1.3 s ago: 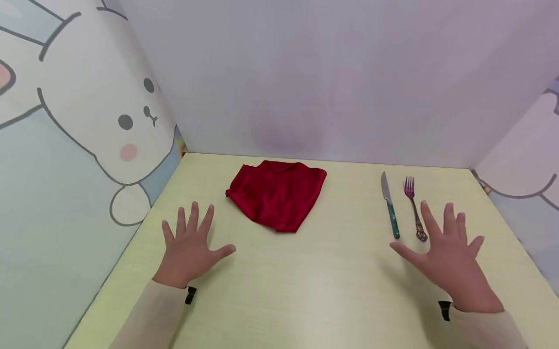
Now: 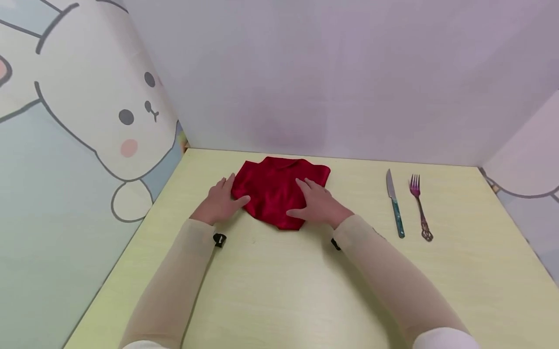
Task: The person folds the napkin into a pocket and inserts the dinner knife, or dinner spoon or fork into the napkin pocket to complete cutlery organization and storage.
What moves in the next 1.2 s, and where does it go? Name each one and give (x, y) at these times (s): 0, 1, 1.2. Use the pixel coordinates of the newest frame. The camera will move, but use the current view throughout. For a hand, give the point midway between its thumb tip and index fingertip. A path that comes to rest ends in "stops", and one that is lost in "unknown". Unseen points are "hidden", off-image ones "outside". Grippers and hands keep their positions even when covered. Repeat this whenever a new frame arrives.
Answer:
left hand: (239, 185) (230, 196) (230, 195)
right hand: (293, 197) (321, 170) (323, 170)

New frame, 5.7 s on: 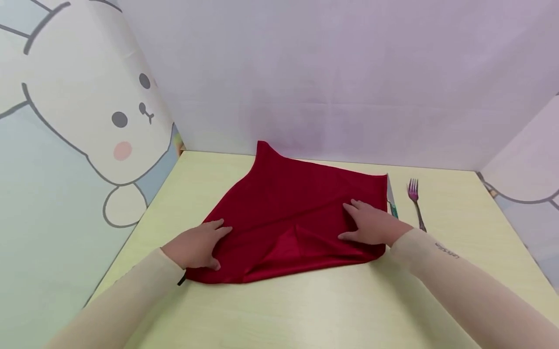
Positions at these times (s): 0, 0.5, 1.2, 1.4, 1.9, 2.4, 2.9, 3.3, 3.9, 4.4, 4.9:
red cloth napkin: (287, 215) (282, 213) (282, 214) (283, 214) (288, 219) (293, 236) (291, 242) (291, 242) (294, 239) (295, 241) hidden
left hand: (222, 250) (223, 264) (224, 265) (224, 265) (223, 270) (223, 276) (222, 268) (229, 223) (239, 222) (240, 226) unknown
right hand: (345, 222) (342, 212) (310, 255) (312, 252) (345, 287) (377, 330) (373, 274) (349, 226) (352, 223) (351, 231) unknown

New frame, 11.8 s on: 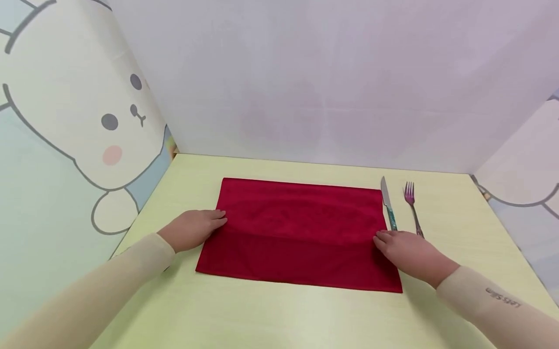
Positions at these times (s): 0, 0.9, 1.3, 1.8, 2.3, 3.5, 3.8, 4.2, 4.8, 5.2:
left hand: (215, 230) (207, 241) (200, 255) (201, 250) (203, 249) (210, 240) (209, 243) (209, 243) (204, 260) (203, 262)
right hand: (387, 252) (392, 263) (389, 277) (395, 273) (395, 259) (393, 262) (394, 261) (396, 262) (396, 274) (400, 275)

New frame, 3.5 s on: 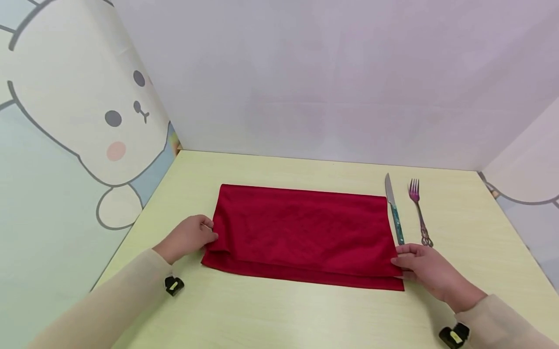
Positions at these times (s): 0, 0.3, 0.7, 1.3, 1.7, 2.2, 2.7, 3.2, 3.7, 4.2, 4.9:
left hand: (212, 236) (211, 240) (211, 240) (206, 256) (205, 258) (202, 261) (200, 262) (192, 270) (194, 272) (212, 214) (301, 216)
right hand: (396, 260) (397, 260) (399, 260) (399, 272) (403, 274) (404, 277) (404, 278) (402, 297) (403, 296) (394, 231) (319, 219)

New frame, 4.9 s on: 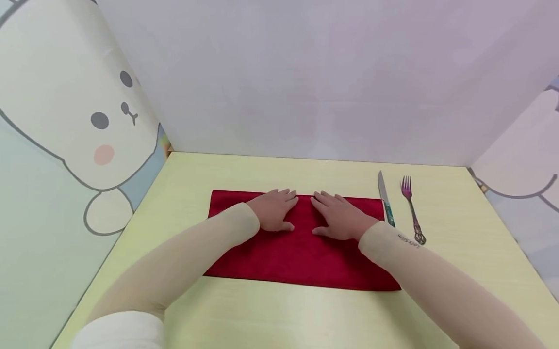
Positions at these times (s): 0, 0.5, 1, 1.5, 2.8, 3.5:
left hand: (296, 216) (273, 215) (238, 211) (234, 215) (221, 214) (219, 192)
right hand: (314, 218) (326, 218) (350, 219) (359, 220) (370, 228) (372, 214)

